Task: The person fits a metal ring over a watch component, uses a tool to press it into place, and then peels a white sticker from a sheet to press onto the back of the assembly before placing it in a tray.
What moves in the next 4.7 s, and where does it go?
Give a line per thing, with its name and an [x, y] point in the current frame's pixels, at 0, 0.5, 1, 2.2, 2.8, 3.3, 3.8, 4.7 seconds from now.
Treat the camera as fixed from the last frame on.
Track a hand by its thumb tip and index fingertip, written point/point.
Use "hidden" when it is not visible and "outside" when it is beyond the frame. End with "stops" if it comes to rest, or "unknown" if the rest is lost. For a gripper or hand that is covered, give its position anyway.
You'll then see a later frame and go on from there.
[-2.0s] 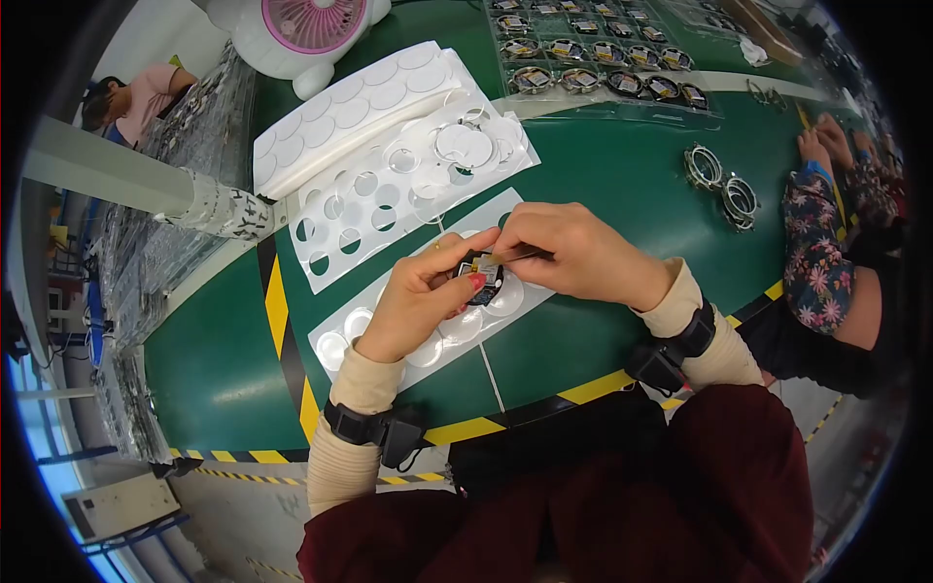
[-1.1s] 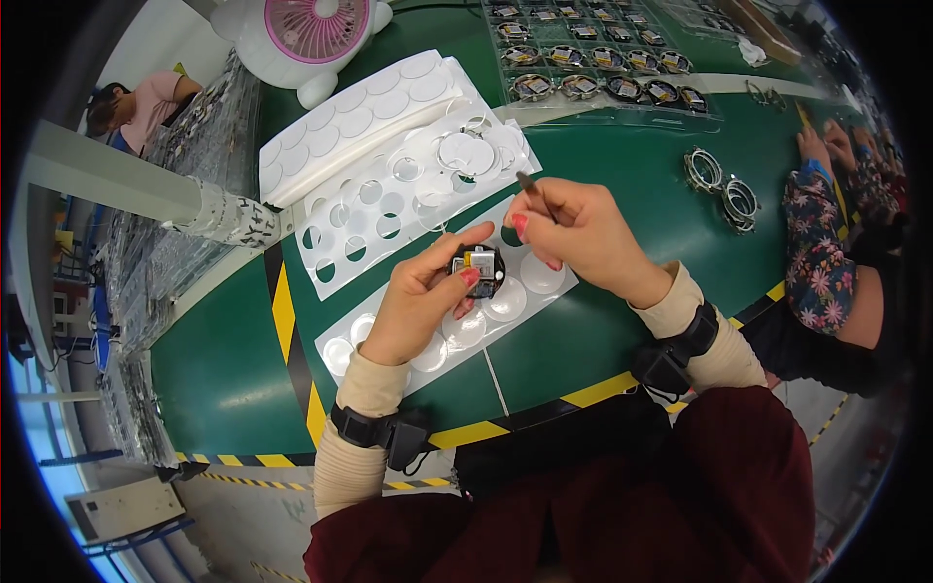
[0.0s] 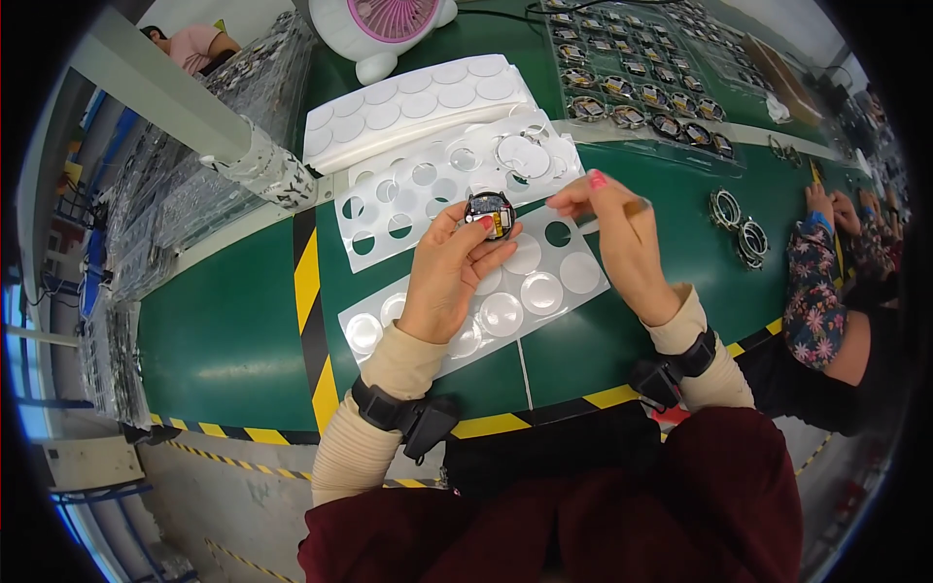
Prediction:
round black watch module: [490, 216] [485, 218] [487, 221] [488, 223] [485, 222] [484, 225] [473, 224] [513, 271]
metal tweezers: [612, 216] [585, 213] [583, 212] [560, 292] [558, 285] [551, 289] [656, 256] [558, 292]
silver metal watch ring: [725, 207] [725, 207] [725, 207] [725, 207] [725, 207] [725, 207] [725, 207] [542, 226]
left hand: [483, 223]/[491, 210] [483, 226]/[482, 215] [485, 226]/[484, 219] [483, 228]/[483, 217] [479, 225]/[485, 212] [479, 231]/[481, 217] [468, 224]/[480, 205] [496, 216]/[533, 201]
right hand: [585, 181]/[556, 198] [577, 205]/[556, 191] [579, 202]/[557, 191] [538, 267]/[529, 251] [538, 269]/[532, 253] [529, 276]/[521, 256] [652, 239]/[653, 213] [555, 263]/[562, 251]

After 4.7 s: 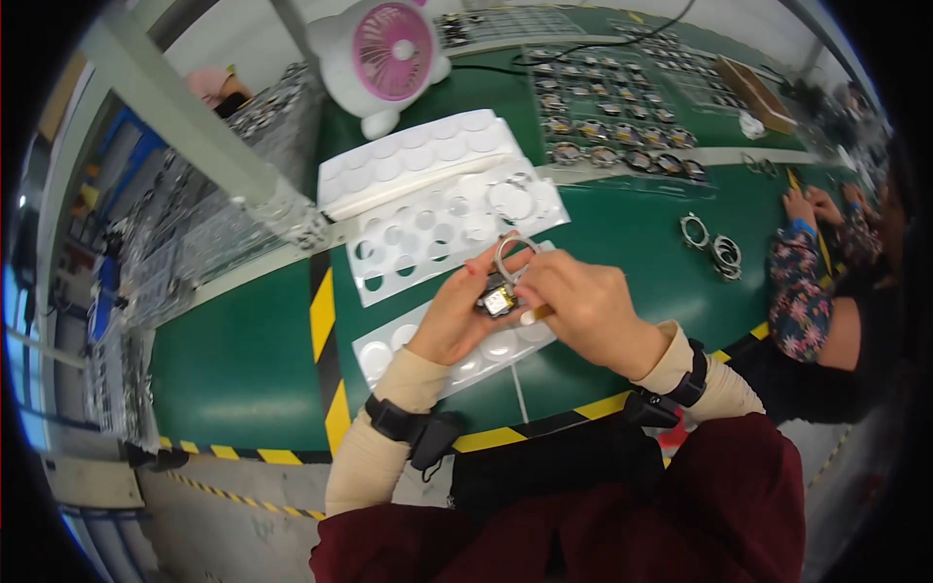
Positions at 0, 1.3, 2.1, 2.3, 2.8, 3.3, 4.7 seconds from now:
round black watch module: [499, 300] [469, 290] [470, 293] [468, 295] [464, 301] [468, 302] [474, 307]
metal tweezers: [536, 313] [500, 245] [502, 257] [497, 265] [503, 249] [502, 249] [501, 237]
silver metal watch ring: [518, 258] [477, 259] [483, 261] [480, 261] [477, 270] [482, 266] [485, 272]
left hand: [480, 253]/[514, 239] [441, 240]/[489, 236] [448, 243]/[488, 234] [446, 245]/[486, 236] [434, 242]/[492, 261] [441, 241]/[500, 260] [455, 248]/[502, 266]
right hand: [532, 289]/[537, 278] [479, 255]/[478, 249] [476, 274]/[477, 277] [475, 279]/[475, 280] [481, 256]/[474, 245] [468, 265]/[461, 257] [472, 267]/[471, 260]

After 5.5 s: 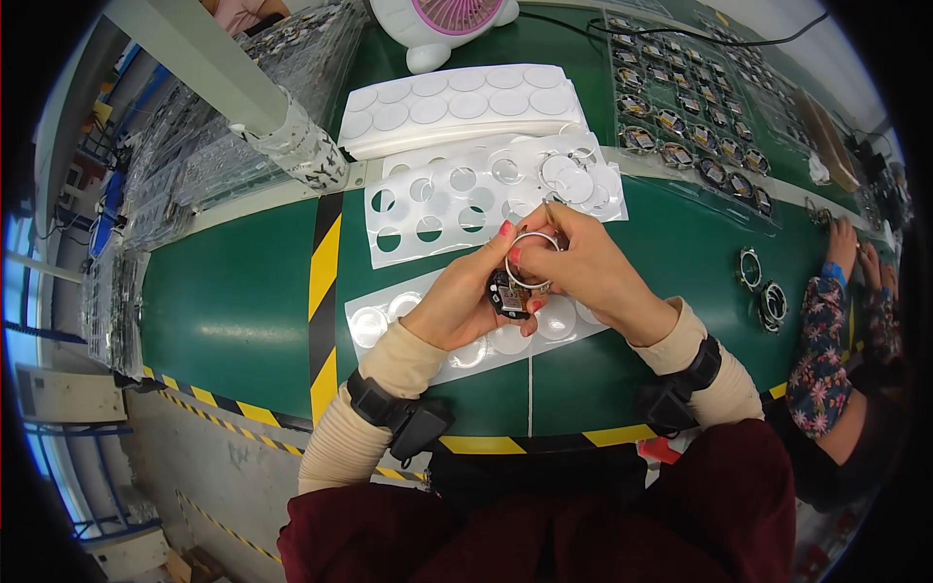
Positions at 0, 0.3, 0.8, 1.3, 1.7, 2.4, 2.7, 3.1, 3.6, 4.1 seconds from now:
metal tweezers: [557, 229] [622, 185] [614, 187] [613, 180] [618, 180] [534, 240] [540, 257] hidden hidden hidden
silver metal watch ring: [534, 261] [525, 251] [524, 250] [524, 250] [523, 245] [520, 237] [528, 241] stops
left hand: [501, 221]/[553, 246] [495, 208]/[556, 218] [498, 209]/[557, 218] [497, 210]/[556, 219] [494, 209]/[549, 213] [477, 207]/[537, 210] [487, 214]/[537, 208] [490, 217]/[538, 211] stops
right hand: [519, 249]/[518, 242] [585, 183]/[563, 176] [582, 178]/[553, 162] [590, 165]/[572, 160] [583, 171]/[566, 156] [528, 261]/[513, 239] [519, 269]/[519, 252] [523, 267]/[529, 258] [527, 259]/[520, 260] [529, 260]/[529, 262]

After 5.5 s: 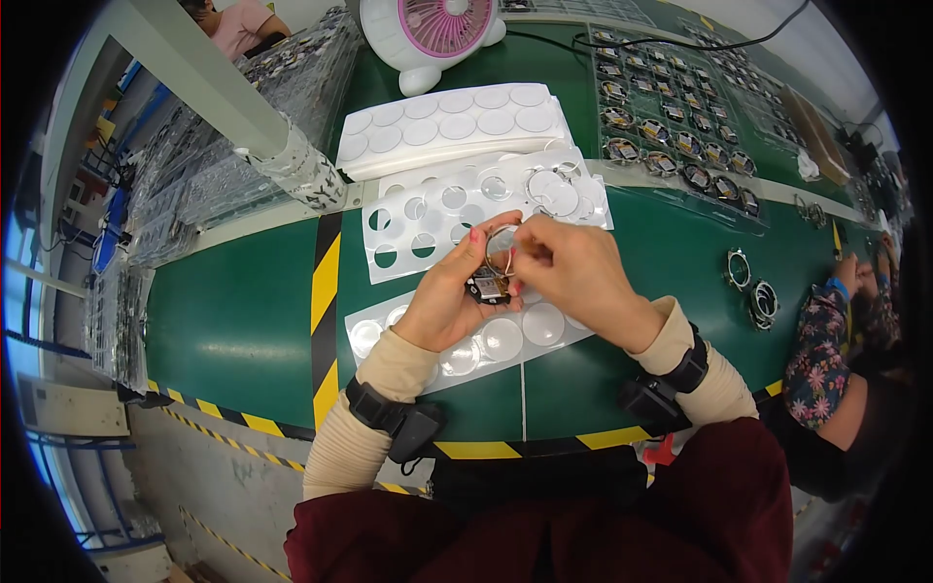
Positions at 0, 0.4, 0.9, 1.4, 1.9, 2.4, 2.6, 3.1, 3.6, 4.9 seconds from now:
round black watch module: [488, 284] [477, 280] [480, 290] [481, 284] [462, 266] [471, 277] [472, 280] [474, 249] [519, 264] [518, 268]
silver metal watch ring: [507, 251] [493, 243] [498, 252] [497, 245] [471, 218] [486, 220] [489, 224] [534, 214] [543, 269] [541, 283]
thin white ring-shaped adhesive liner: [510, 248] [547, 183] [544, 154] [367, 202] stops
left hand: [473, 226]/[516, 220] [461, 214]/[513, 216] [466, 216]/[529, 228] [461, 214]/[523, 224] [428, 207]/[476, 196] [445, 212]/[493, 201] [449, 218]/[499, 209] [479, 245]/[485, 218] [516, 264]/[532, 250] [506, 264]/[528, 251]
right hand: [523, 252]/[530, 247] [573, 168]/[575, 165] [537, 175]/[548, 175] [536, 176]/[545, 171] [510, 220]/[493, 182] [503, 255]/[476, 189] [497, 249]/[473, 182] [531, 247]/[523, 184] [535, 294]/[540, 227] [545, 313]/[543, 250]

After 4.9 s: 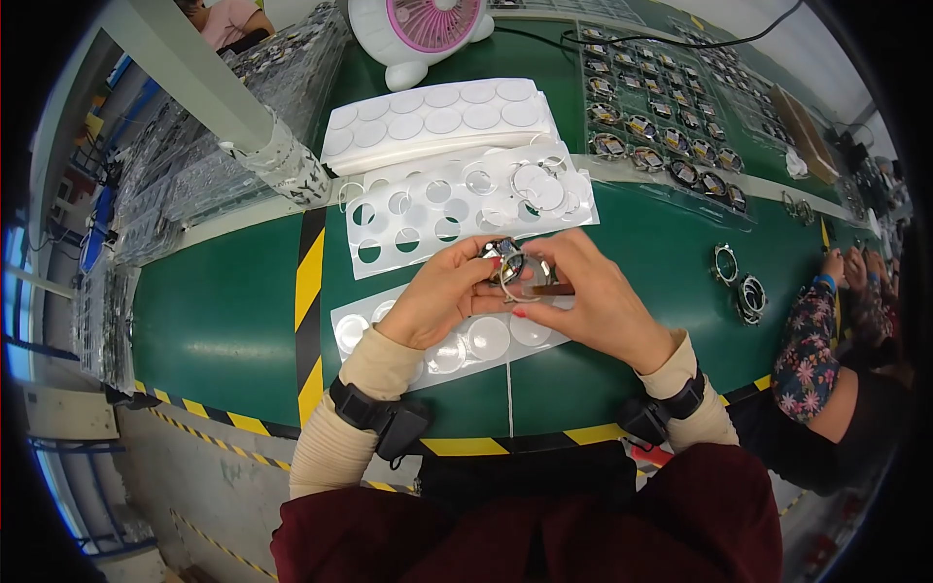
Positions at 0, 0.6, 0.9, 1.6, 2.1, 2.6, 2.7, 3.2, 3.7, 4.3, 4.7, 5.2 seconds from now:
round black watch module: [503, 262] [518, 271] [516, 282] [514, 286] [514, 285] [514, 285] [514, 285] [514, 288] [516, 287] [515, 295] [514, 277] [514, 277]
metal tweezers: [551, 290] [544, 281] [529, 302] [529, 304] [530, 304] [530, 303] [530, 301] [527, 303] [531, 301] [529, 307] [542, 299] [565, 276]
silver metal watch ring: [526, 277] [522, 273] [514, 282] [514, 288] [514, 286] [514, 286] [514, 286] [513, 290] [516, 289] [515, 295] [514, 277] [514, 277]
left hand: [491, 258]/[514, 246] [503, 272]/[525, 250] [519, 287]/[522, 263] [512, 287]/[508, 274] [513, 282]/[510, 273] [511, 280]/[508, 275] [512, 281]/[510, 275] [513, 282]/[512, 274] [512, 288]/[509, 247] [515, 290]/[504, 230] [509, 273]/[505, 232] [502, 257]/[523, 242]
right hand: [531, 307]/[529, 243] [525, 306]/[533, 244] [521, 312]/[524, 253] [515, 320]/[517, 259] [511, 322]/[519, 261] [513, 319]/[522, 261] [512, 320]/[522, 262] [513, 324]/[522, 265] [509, 325]/[517, 262] [506, 329]/[507, 262] [513, 322]/[515, 247] [537, 282]/[528, 251]

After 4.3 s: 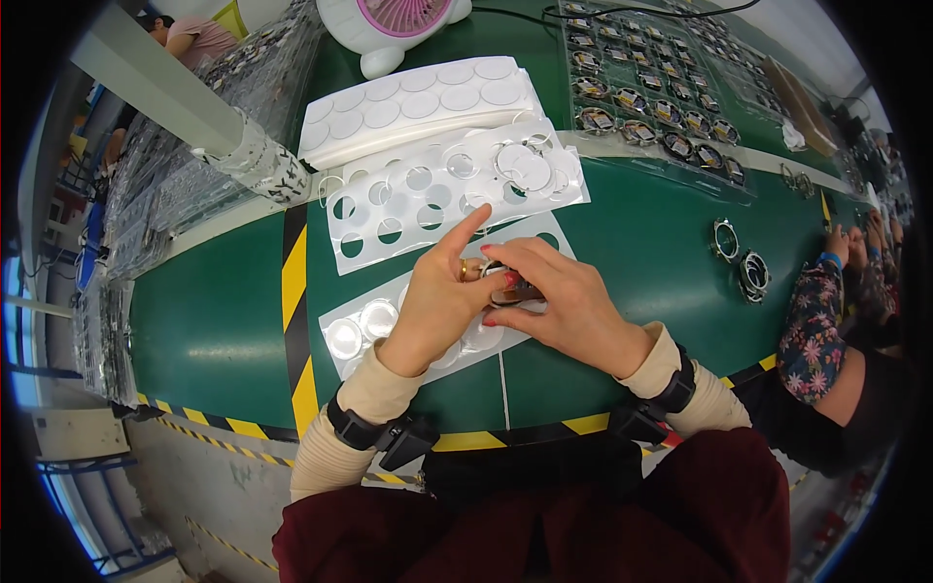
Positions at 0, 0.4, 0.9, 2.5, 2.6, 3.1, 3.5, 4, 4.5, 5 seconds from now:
round black watch module: [504, 283] [502, 264] [501, 265] [513, 260] [515, 256] [515, 251] [517, 251] [498, 259] [503, 273] [508, 284]
metal tweezers: [519, 294] [533, 285] [556, 261] [566, 240] [553, 240] [571, 235] [566, 227] [605, 235] [553, 260] [550, 270]
silver metal watch ring: [504, 283] [502, 264] [501, 265] [513, 258] [516, 254] [515, 250] [517, 251] [498, 259] [503, 273] [507, 283]
left hand: [504, 277]/[490, 215] [497, 260]/[491, 217] [488, 244]/[510, 226] [513, 276]/[507, 230] [514, 275]/[507, 229] [502, 257]/[506, 224] [507, 261]/[531, 247] [493, 267]/[504, 255] [498, 276]/[512, 268] [495, 289]/[509, 283]
right hand: [497, 319]/[493, 249] [503, 312]/[501, 232] [527, 269]/[515, 236] [531, 253]/[518, 240] [528, 254]/[517, 240] [534, 246]/[518, 226] [539, 241]/[524, 216] [563, 222]/[549, 196] [528, 272]/[516, 243] [530, 291]/[501, 262]

